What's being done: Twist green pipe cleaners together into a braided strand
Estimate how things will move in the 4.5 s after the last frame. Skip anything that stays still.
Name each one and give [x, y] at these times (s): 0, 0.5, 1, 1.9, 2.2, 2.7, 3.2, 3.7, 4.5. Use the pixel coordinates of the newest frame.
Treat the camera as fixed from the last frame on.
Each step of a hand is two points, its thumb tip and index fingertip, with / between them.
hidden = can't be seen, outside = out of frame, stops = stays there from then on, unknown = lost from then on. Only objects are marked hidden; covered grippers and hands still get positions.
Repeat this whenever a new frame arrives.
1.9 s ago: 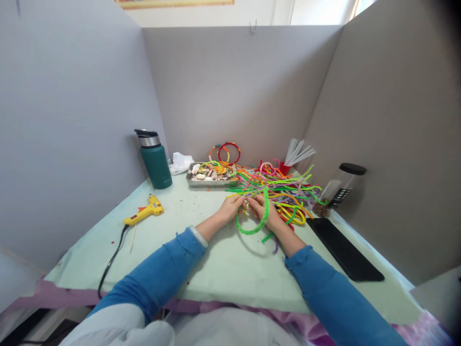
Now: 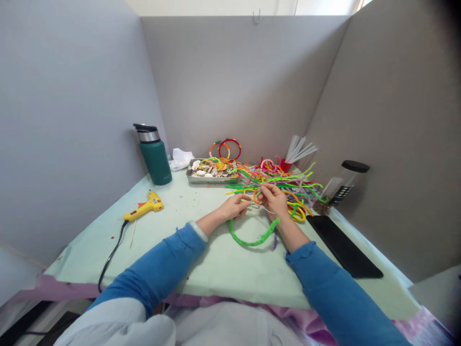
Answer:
left hand: [253, 203]/[252, 202] [251, 198]/[250, 205] [252, 200]/[249, 207] [250, 203]/[249, 207] [249, 203]/[247, 207] [252, 208]/[248, 210] [252, 207]/[246, 213] [252, 206]/[248, 212] [251, 200]/[248, 205]
right hand: [262, 187]/[262, 187] [262, 188]/[260, 192] [252, 195]/[253, 200] [254, 194]/[253, 199] [254, 195]/[253, 199] [251, 197]/[253, 201] [251, 197]/[252, 201] [252, 196]/[253, 200] [251, 196]/[247, 197]

